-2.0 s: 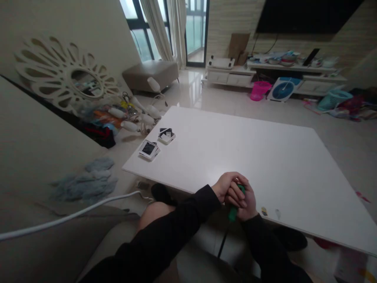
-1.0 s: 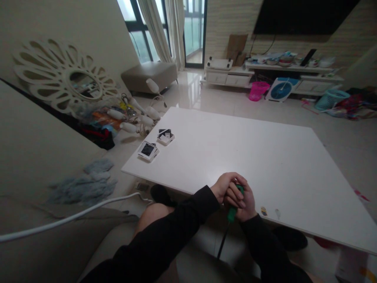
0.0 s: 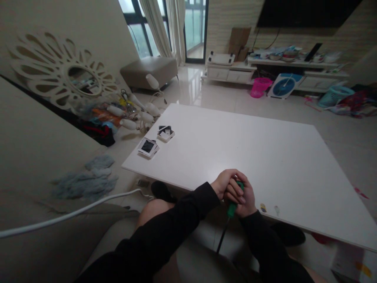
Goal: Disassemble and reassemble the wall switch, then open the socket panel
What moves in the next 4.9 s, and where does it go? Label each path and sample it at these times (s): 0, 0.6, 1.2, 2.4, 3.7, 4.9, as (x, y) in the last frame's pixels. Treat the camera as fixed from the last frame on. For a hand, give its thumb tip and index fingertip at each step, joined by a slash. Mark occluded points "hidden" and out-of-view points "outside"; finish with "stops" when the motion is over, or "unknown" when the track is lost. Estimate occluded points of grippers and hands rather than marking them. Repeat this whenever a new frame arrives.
green-handled screwdriver: (231, 212) (231, 212) (231, 213) (231, 213) (231, 212) (237, 173)
right hand: (234, 172)/(243, 191) (234, 173)/(241, 190) (236, 173)/(242, 192) (236, 172)/(243, 193) (236, 172)/(242, 192) (250, 164)/(258, 162)

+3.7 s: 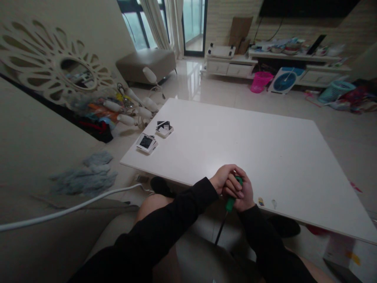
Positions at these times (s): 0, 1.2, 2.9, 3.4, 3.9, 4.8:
green-handled screwdriver: (229, 207) (235, 168) (183, 156) stops
white switch back box: (164, 132) (164, 132) hidden hidden hidden (230, 184)
black switch module: (163, 125) (163, 125) hidden hidden hidden (234, 180)
right hand: (235, 167)/(240, 186) (249, 159)/(257, 157) (241, 169)/(245, 163) (240, 170)/(242, 163) (241, 171)/(243, 164) (246, 170)/(245, 165)

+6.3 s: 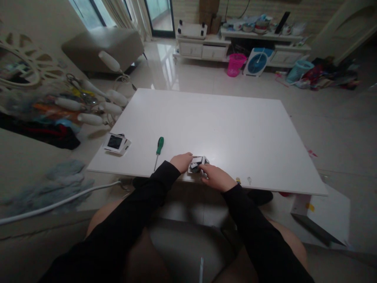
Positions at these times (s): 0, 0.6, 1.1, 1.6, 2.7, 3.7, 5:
white switch back box: (197, 168) (196, 168) (196, 162) (200, 156) (204, 161) stops
black switch module: (198, 164) (198, 164) (198, 155) (199, 147) (201, 154) stops
thin square switch frame: (201, 164) (210, 164) (219, 157) (219, 158) (225, 159) stops
white switch rocker plates: hidden (192, 162) (194, 158) (200, 154) (207, 159) (208, 159) (232, 158)
left hand: (190, 163)/(194, 162) (184, 160)/(187, 161) (189, 162)/(185, 160) (193, 158)/(193, 153) (196, 174)/(198, 169) (198, 164)/(199, 159) (198, 160)/(198, 157)
right hand: (204, 178)/(198, 173) (211, 170)/(208, 168) (221, 161)/(220, 160) (222, 160)/(221, 159) (236, 167)/(234, 165) (210, 165)/(205, 157) (235, 159)/(234, 159)

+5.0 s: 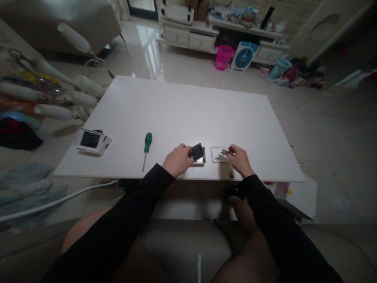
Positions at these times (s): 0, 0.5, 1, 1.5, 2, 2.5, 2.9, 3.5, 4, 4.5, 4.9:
black switch module: (196, 152) (196, 152) (196, 152) (196, 152) (199, 152) (204, 151) (207, 155) (206, 158) stops
left hand: (191, 157)/(191, 154) (192, 157)/(191, 154) (191, 158)/(191, 155) (193, 160)/(192, 159) (198, 162)/(198, 158) (200, 160)/(201, 153) (201, 156)/(202, 150) (205, 155)/(200, 150) stops
right hand: (227, 153)/(227, 153) (222, 158)/(218, 159) (223, 159)/(221, 157) (220, 157)/(220, 157) (218, 159)/(217, 158) (212, 158)/(212, 150) (210, 155)/(212, 152) (211, 155)/(211, 155) stops

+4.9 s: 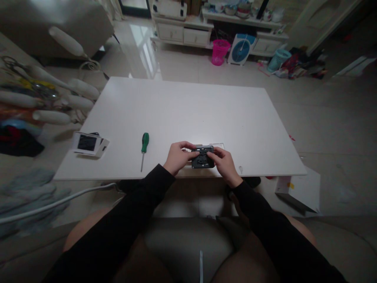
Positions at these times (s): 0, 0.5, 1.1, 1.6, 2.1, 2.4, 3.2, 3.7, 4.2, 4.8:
black switch module: (203, 157) (203, 157) (203, 157) (202, 158) (202, 158) (203, 158) (203, 158) (204, 155) (203, 155) (237, 139)
left hand: (200, 154)/(196, 150) (200, 153)/(194, 150) (200, 153)/(193, 150) (199, 154)/(192, 149) (199, 154)/(192, 150) (199, 154)/(192, 150) (199, 154)/(193, 150) (200, 157)/(194, 146) (202, 161)/(195, 149) (192, 162)/(194, 158)
right hand: (207, 153)/(206, 151) (206, 153)/(206, 152) (207, 153)/(206, 153) (206, 153)/(204, 153) (207, 153)/(205, 153) (208, 153)/(205, 153) (208, 154)/(205, 153) (209, 151)/(207, 150) (209, 150)/(206, 149) (243, 142)/(242, 139)

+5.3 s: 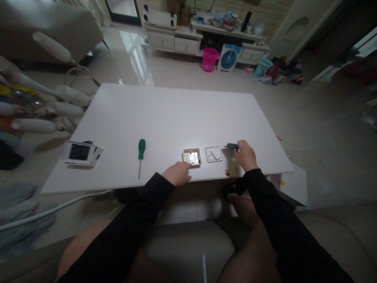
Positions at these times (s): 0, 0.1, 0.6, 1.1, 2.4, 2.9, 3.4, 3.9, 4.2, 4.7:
white switch back box: (191, 157) (191, 157) (191, 157) (191, 157) (193, 160) (200, 155) (203, 156) stops
left hand: (189, 176)/(190, 171) (189, 177)/(190, 171) (189, 177)/(191, 171) (189, 177)/(191, 171) (191, 169)/(190, 153) (196, 167)/(196, 147) (200, 169)/(198, 149) (204, 169)/(198, 151) stops
right hand: (238, 149)/(235, 148) (236, 151)/(234, 150) (231, 155)/(226, 147) (230, 157)/(225, 152) (207, 158)/(205, 156) (212, 153)/(207, 153) (208, 153)/(201, 153) (212, 151)/(202, 150) stops

